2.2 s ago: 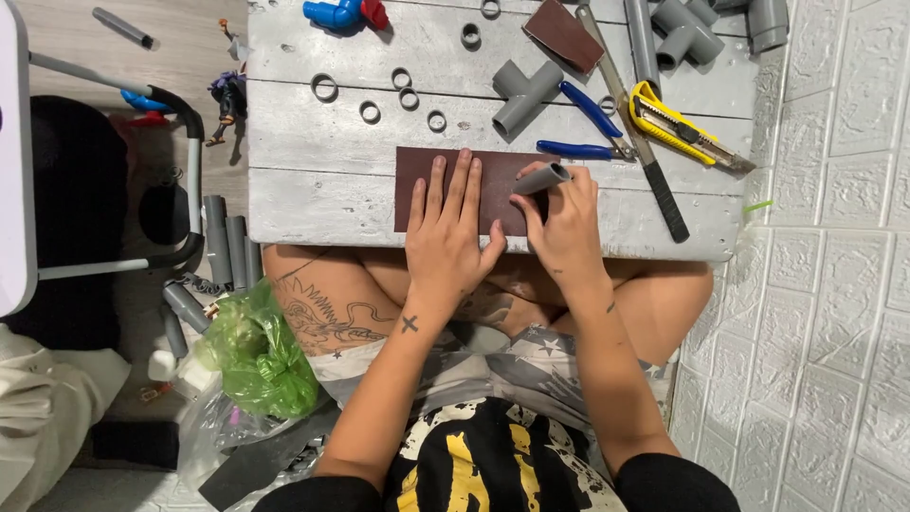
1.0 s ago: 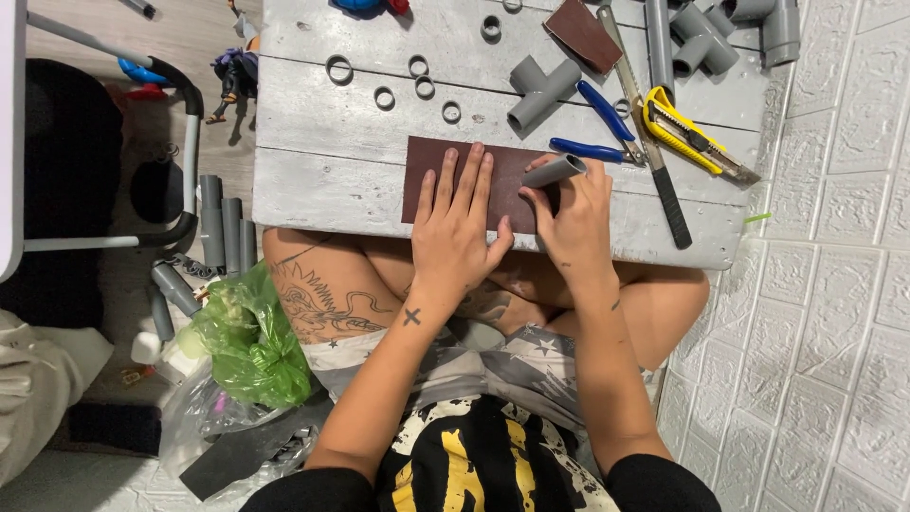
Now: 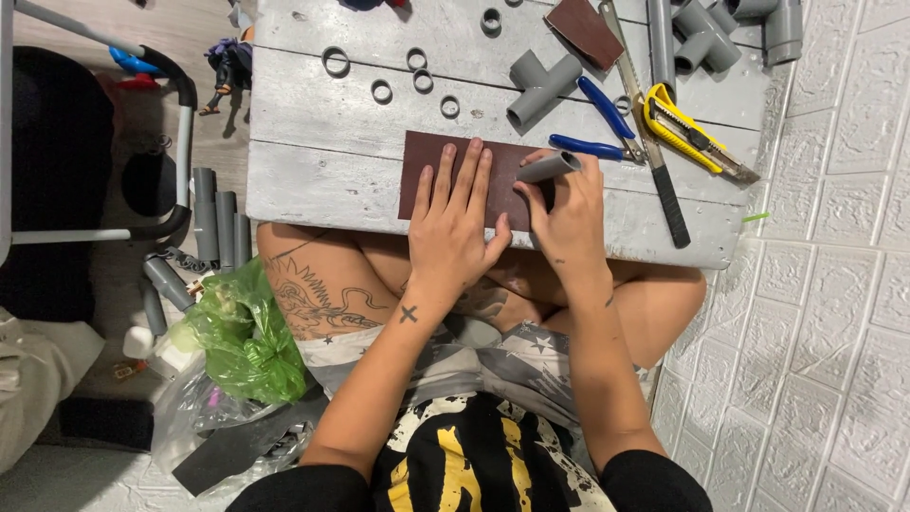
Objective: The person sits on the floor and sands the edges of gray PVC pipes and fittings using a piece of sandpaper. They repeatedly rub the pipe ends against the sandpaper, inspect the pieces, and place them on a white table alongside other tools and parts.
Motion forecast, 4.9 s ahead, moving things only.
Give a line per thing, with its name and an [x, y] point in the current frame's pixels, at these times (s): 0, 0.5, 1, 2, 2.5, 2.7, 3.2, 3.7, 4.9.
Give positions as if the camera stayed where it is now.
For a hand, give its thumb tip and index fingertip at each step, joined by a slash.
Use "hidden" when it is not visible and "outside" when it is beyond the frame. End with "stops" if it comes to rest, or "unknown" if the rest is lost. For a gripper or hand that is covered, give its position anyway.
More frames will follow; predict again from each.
gray PVC pipe with angled end: [547, 168] [565, 195] [553, 177] [557, 230] [544, 191] [539, 177] [543, 162] [543, 176] [554, 203]
left hand: [503, 214]/[488, 150] [502, 214]/[488, 149] [501, 211]/[492, 152] [489, 220]/[480, 150] [487, 214]/[473, 145] [495, 221]/[488, 148] [491, 227]/[473, 162] [509, 217]/[485, 156] [512, 204]/[485, 138]
right hand: [513, 182]/[528, 166] [529, 205]/[544, 192] [535, 188]/[553, 160] [511, 229]/[544, 211] [520, 200]/[525, 181] [518, 193]/[524, 183] [524, 180]/[536, 157] [525, 198]/[541, 158] [525, 196]/[529, 182]

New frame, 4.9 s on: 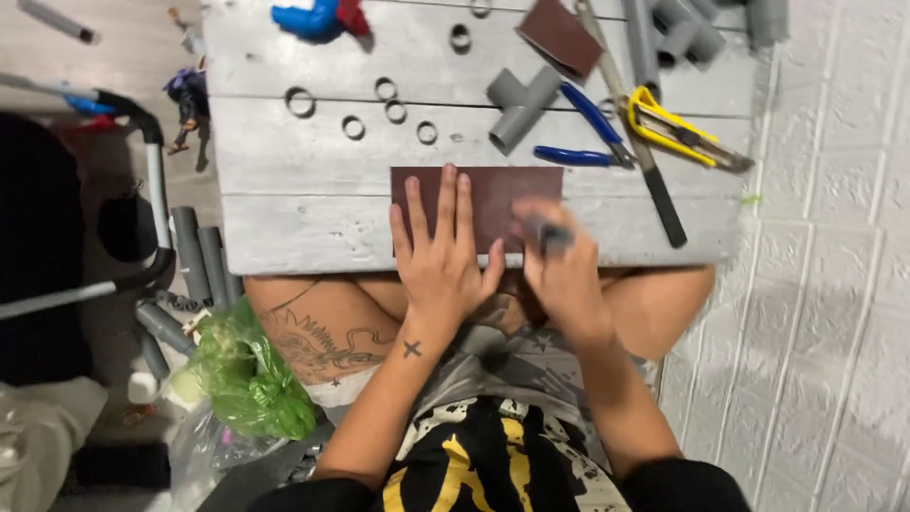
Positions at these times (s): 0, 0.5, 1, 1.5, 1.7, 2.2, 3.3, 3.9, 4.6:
gray PVC pipe with angled end: [545, 232] [563, 216] [545, 178] [546, 163] [535, 199] [604, 189] [581, 171] [706, 230] [592, 220]
left hand: [501, 239]/[466, 175] [495, 229]/[459, 164] [502, 229]/[471, 166] [502, 220]/[467, 162] [503, 224]/[467, 160] [504, 230]/[464, 164] [523, 328]/[510, 315] [536, 335]/[527, 334] [597, 252]/[587, 179]
right hand: [514, 227]/[517, 212] [533, 244]/[536, 232] [521, 190]/[523, 178] [519, 181]/[522, 170] [509, 191]/[519, 184] [558, 178]/[565, 174] [548, 198]/[542, 189] [637, 232]/[679, 204] [551, 223]/[552, 198]

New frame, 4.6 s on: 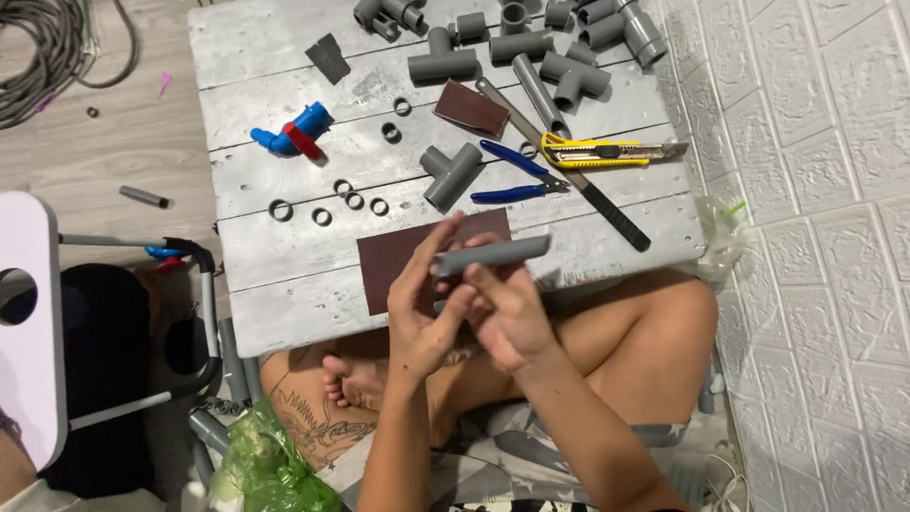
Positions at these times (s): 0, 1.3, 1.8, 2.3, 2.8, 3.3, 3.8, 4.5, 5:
gray PVC pipe with angled end: [492, 256] [434, 95] [421, 101] [411, 86] [427, 106] [416, 96] [396, 78] [422, 103] [428, 110]
small folded brown sandpaper: [471, 110] hidden [429, 48] [429, 46] [422, 48] [423, 45] [430, 36] [428, 43] [423, 42]
left hand: [481, 279]/[456, 220] [429, 85]/[457, 87] [433, 82]/[443, 115] [416, 71]/[437, 105] [445, 94]/[447, 121] [415, 77]/[436, 113] [386, 68]/[418, 81] [414, 83]/[442, 113] [422, 87]/[440, 115]
right hand: [469, 267]/[472, 247] [459, 50]/[446, 26] [469, 89]/[425, 52] [474, 88]/[422, 46] [449, 78]/[420, 59] [457, 76]/[426, 57] [467, 74]/[436, 60] [454, 72]/[427, 52] [457, 59]/[425, 52]

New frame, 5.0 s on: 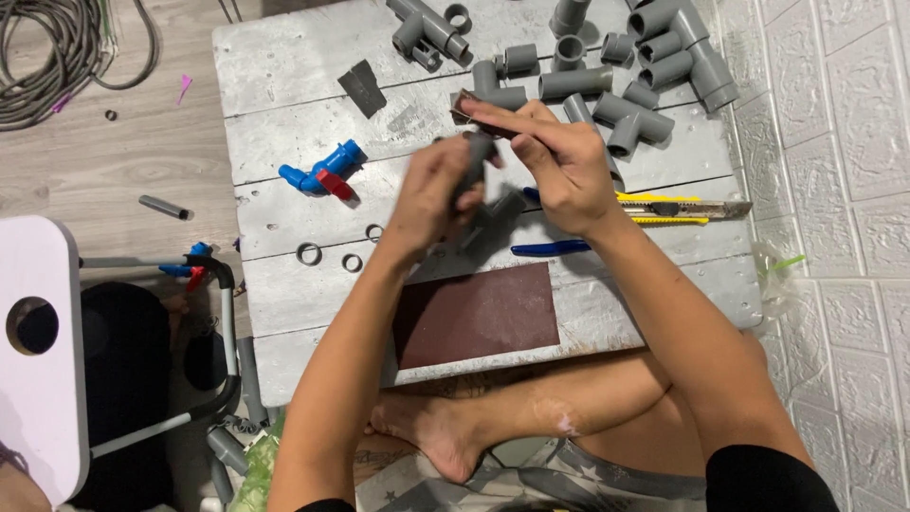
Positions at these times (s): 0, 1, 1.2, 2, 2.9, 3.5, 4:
gray PVC pipe with angled end: [471, 166] [466, 172] [474, 173] [466, 154] [477, 155] [458, 151] [455, 149]
small folded brown sandpaper: [478, 114] [473, 120] [475, 120] [485, 107] [465, 109] [467, 109] [513, 93]
left hand: [465, 142]/[483, 172] [459, 151]/[495, 174] [468, 155]/[500, 178] [471, 152]/[492, 151] [483, 148]/[488, 175] [452, 130]/[457, 166] [449, 133]/[471, 160]
right hand: [514, 132]/[476, 116] [511, 156]/[476, 124] [514, 156]/[477, 122] [520, 138]/[486, 104] [499, 141]/[462, 108] [509, 147]/[473, 112] [553, 117]/[511, 84]

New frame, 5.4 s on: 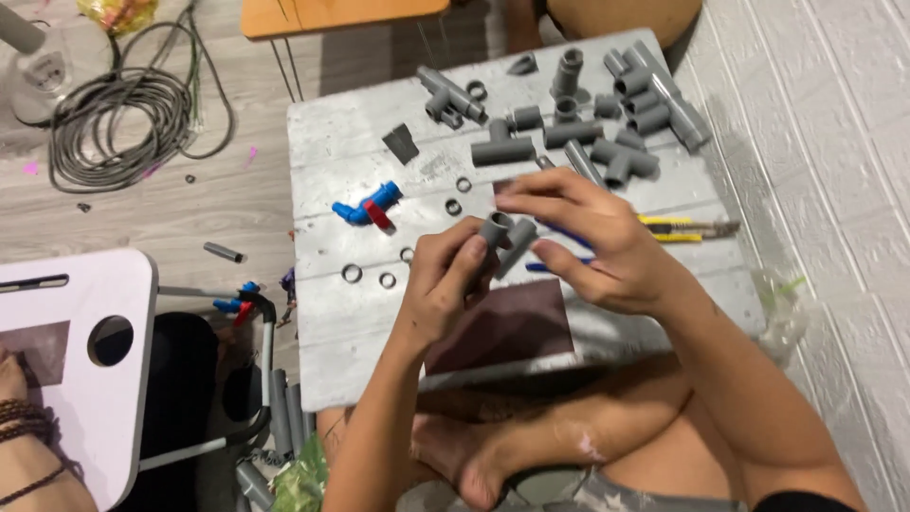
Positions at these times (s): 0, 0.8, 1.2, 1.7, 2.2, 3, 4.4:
gray PVC pipe with angled end: [485, 249] [508, 470] [500, 390] [516, 332] [530, 335] [607, 327] [584, 323]
left hand: [477, 235]/[505, 256] [497, 474]/[542, 454] [484, 381]/[529, 371] [515, 325]/[533, 303] [533, 335]/[507, 299] [563, 332]/[532, 333] [552, 335]/[510, 289]
right hand: [532, 244]/[500, 204] [591, 284]/[576, 249] [558, 412]/[532, 393] [531, 371]/[533, 344] [539, 372]/[521, 355] [582, 346]/[592, 314] [561, 330]/[573, 316]

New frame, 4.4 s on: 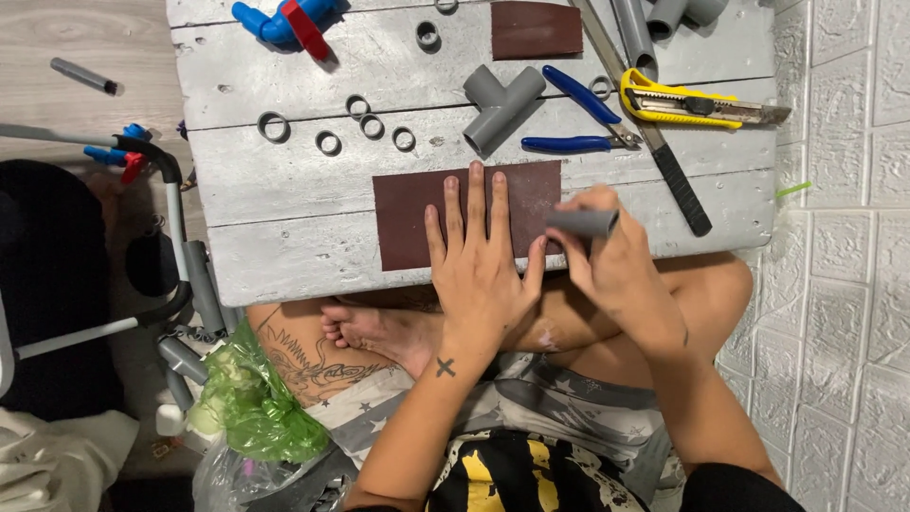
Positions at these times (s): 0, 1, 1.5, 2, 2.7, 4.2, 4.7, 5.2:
gray PVC pipe with angled end: [583, 223] [582, 213] [575, 177] [578, 193] [575, 193] [572, 196] [575, 200] [696, 69]
right hand: [552, 230]/[571, 214] [548, 227]/[570, 207] [547, 190]/[565, 175] [545, 214]/[565, 188] [541, 209]/[566, 193] [541, 211]/[564, 195] [542, 214]/[564, 200] [582, 156]/[622, 87]

